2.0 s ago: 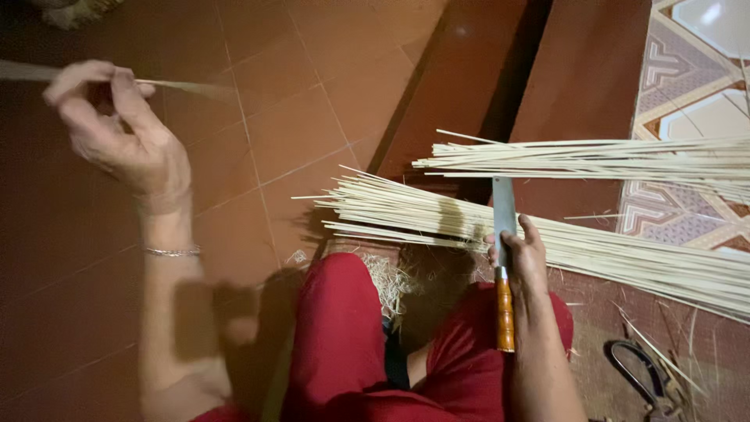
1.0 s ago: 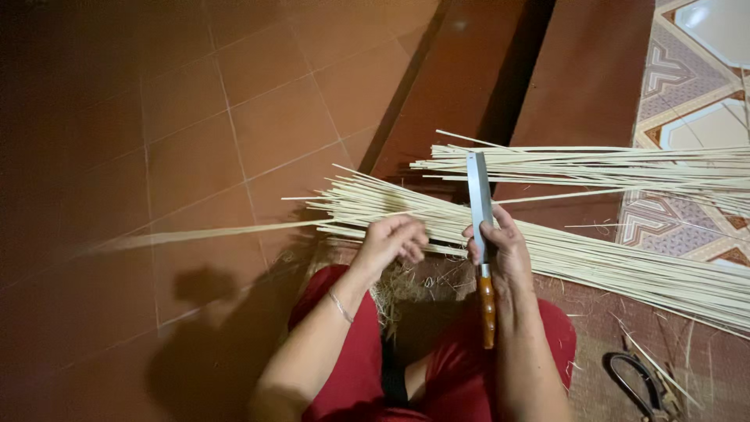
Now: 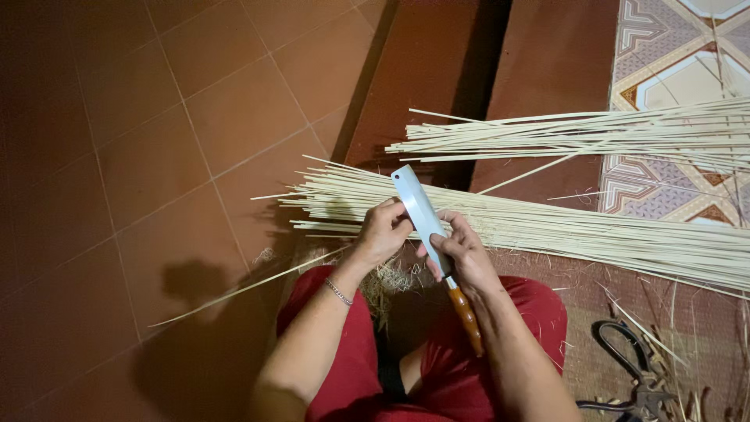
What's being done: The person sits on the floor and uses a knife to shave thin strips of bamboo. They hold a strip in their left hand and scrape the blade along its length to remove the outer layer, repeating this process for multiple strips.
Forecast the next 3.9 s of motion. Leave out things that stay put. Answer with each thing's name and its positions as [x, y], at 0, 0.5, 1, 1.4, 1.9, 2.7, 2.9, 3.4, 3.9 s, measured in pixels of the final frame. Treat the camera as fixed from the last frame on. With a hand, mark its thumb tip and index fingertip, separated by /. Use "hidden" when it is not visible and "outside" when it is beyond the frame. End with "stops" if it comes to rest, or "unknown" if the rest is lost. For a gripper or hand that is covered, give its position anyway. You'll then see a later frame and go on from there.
knife with wooden handle: [436, 254] [434, 254] [454, 249] [464, 247] [476, 244] [443, 251] [451, 249] [468, 246] [466, 246]
thin bamboo strip: [422, 213] [427, 213] [437, 218] [425, 220] [416, 221] [413, 227] [399, 228] [380, 234] [377, 231]
left hand: [409, 219]/[419, 210] [411, 224]/[418, 219] [405, 232]/[407, 230] [386, 237]/[388, 235] [360, 236]/[362, 236] [404, 230]/[405, 228] [395, 234]/[398, 233] [371, 238]/[374, 238] [365, 231]/[366, 233]
right hand: [434, 236]/[430, 217] [433, 237]/[430, 223] [452, 230]/[451, 219] [463, 226]/[464, 215] [476, 221]/[479, 210] [441, 231]/[443, 221] [450, 229]/[453, 217] [468, 224]/[472, 214] [466, 222]/[470, 215]

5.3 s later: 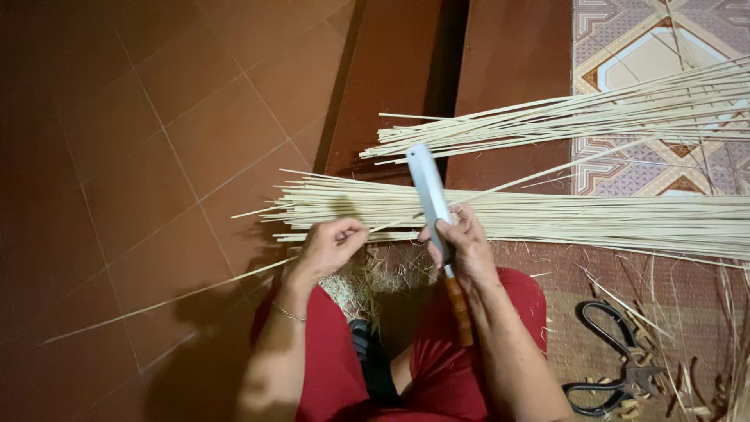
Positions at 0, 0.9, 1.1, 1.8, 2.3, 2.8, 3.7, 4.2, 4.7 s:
knife with wooden handle: [442, 241] [461, 235] [466, 233] [489, 228] [517, 226] [436, 250] [412, 257] [440, 246] [451, 242]
thin bamboo strip: [363, 233] [320, 247] [312, 246] [268, 257] [255, 257] [296, 258] [379, 231] [376, 233] [348, 240]
left hand: [364, 236]/[366, 235] [348, 240]/[350, 242] [331, 239]/[333, 241] [296, 252]/[297, 252] [287, 248]/[290, 249] [352, 230]/[357, 234] [382, 232]/[388, 229] [372, 237]/[375, 236] [344, 241]/[345, 242]
right hand: [439, 220]/[443, 211] [460, 213]/[464, 207] [468, 210]/[471, 205] [491, 206]/[494, 198] [526, 202]/[521, 192] [430, 230]/[424, 200] [406, 239]/[406, 232] [436, 225]/[435, 217] [450, 218]/[449, 210]

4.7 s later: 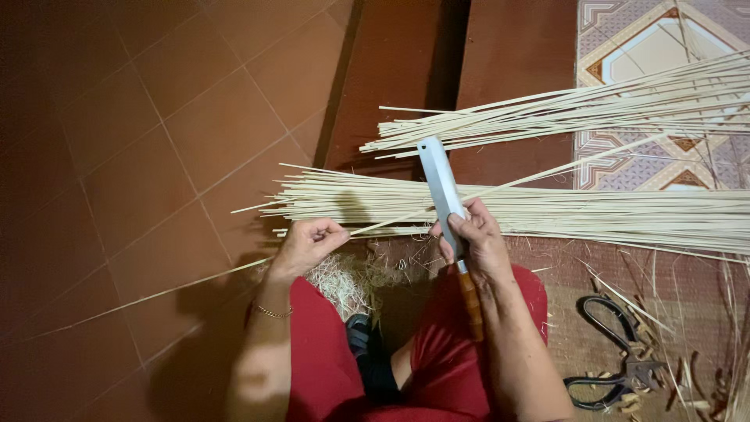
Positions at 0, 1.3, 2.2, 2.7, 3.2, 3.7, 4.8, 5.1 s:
knife with wooden handle: [454, 237] [454, 236] [430, 247] [462, 237] [422, 250] [449, 239] [491, 232] [417, 254]
thin bamboo strip: [349, 236] [340, 239] [342, 241] [306, 253] [319, 254] [300, 255] [275, 263] [294, 261]
left hand: [345, 237]/[346, 237] [354, 238]/[359, 234] [381, 233]/[387, 228] [358, 240]/[363, 235] [382, 233]/[386, 227] [370, 236]/[374, 228] [341, 235]/[349, 230] [368, 233]/[373, 227]
right hand: [452, 213]/[451, 205] [451, 214]/[446, 207] [427, 229]/[427, 215] [462, 214]/[463, 206] [416, 231]/[418, 222] [447, 219]/[449, 212] [496, 206]/[489, 183] [409, 234]/[404, 220]

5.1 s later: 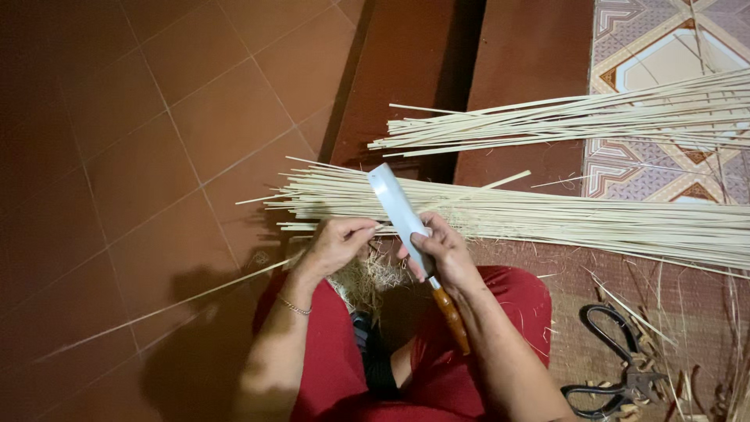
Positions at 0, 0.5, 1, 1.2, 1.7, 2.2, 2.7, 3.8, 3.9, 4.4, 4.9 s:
knife with wooden handle: [422, 254] [447, 247] [482, 237] [523, 229] [485, 239] [459, 247] [462, 240] [505, 229] [506, 233] [501, 229] [516, 233]
thin bamboo strip: [299, 258] [308, 254] [299, 257] [276, 259] [224, 239] [278, 40] [593, 21] [661, 86] [619, 104] hidden hidden
left hand: [373, 233]/[379, 227] [367, 237]/[374, 234] [356, 241]/[363, 239] [339, 238]/[346, 235] [322, 219]/[331, 213] [348, 123]/[364, 127] [499, 125]/[502, 113] [453, 140]/[460, 127] [427, 160]/[429, 153] [404, 185]/[407, 186] [422, 195]/[418, 192]
right hand: [415, 235]/[410, 221] [447, 223]/[437, 209] [484, 213]/[476, 193] [527, 202]/[525, 180] [490, 211]/[487, 198] [456, 214]/[445, 209] [475, 206]/[462, 208] [525, 206]/[520, 190] [527, 205]/[519, 193] [514, 205]/[512, 191] [525, 208]/[524, 193]

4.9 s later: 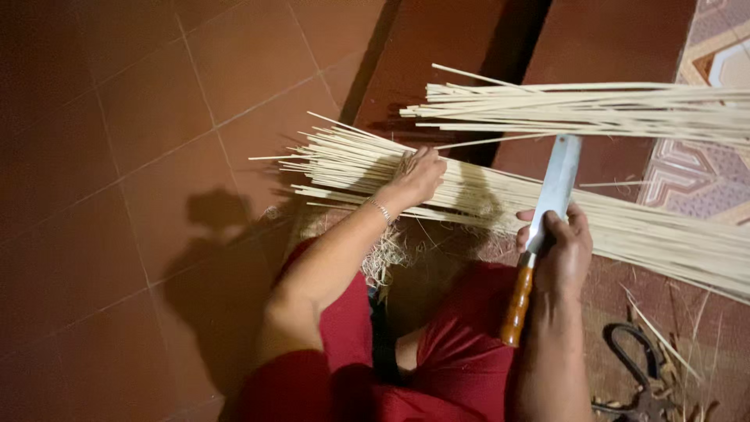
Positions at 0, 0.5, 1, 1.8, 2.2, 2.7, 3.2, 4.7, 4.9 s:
knife with wooden handle: [538, 240] [572, 233] [573, 230] [589, 232] [567, 231] [506, 238] [484, 240] [479, 240] [491, 238]
thin bamboo strip: hidden [543, 232] [543, 232] [534, 232] [530, 239] [539, 203] [523, 174] [531, 191] [522, 192]
tuft of bamboo shavings: [492, 225] [497, 220] [381, 244] hidden hidden hidden hidden hidden hidden
left hand: [441, 185]/[437, 181] [480, 220]/[487, 214] [383, 240]/[386, 239] [428, 248]/[425, 248] [441, 237]/[435, 236] [417, 189]/[416, 194] [395, 189]/[394, 186] [425, 210]/[423, 211] [417, 211]/[415, 214]
right hand: [552, 216]/[554, 199] [596, 218]/[597, 198] [602, 214]/[599, 198] [620, 217]/[609, 208] [592, 210]/[587, 192] [517, 215]/[505, 194] [487, 218]/[490, 186] [484, 220]/[488, 203] [495, 218]/[500, 201]

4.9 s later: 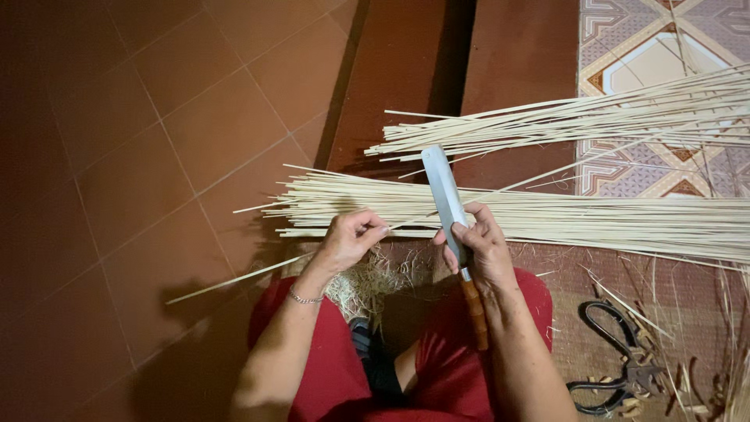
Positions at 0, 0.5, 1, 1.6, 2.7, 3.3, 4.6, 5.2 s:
knife with wooden handle: [457, 245] [466, 244] [472, 243] [482, 243] [454, 243] [466, 242] [446, 244] [460, 240]
thin bamboo strip: [475, 198] [446, 210] [430, 215] [409, 219] [403, 221] [373, 230] [387, 226] [353, 233]
left hand: [386, 230]/[385, 233] [363, 233]/[363, 234] [347, 236]/[346, 236] [323, 244]/[323, 244] [376, 234]/[375, 236] [346, 241]/[344, 241] [375, 233]/[375, 234] [335, 240]/[335, 240]
right hand: [457, 225]/[459, 209] [466, 221]/[468, 206] [473, 221]/[475, 207] [483, 220]/[486, 207] [454, 221]/[457, 208] [467, 218]/[471, 205] [447, 223]/[451, 209] [461, 219]/[465, 202]

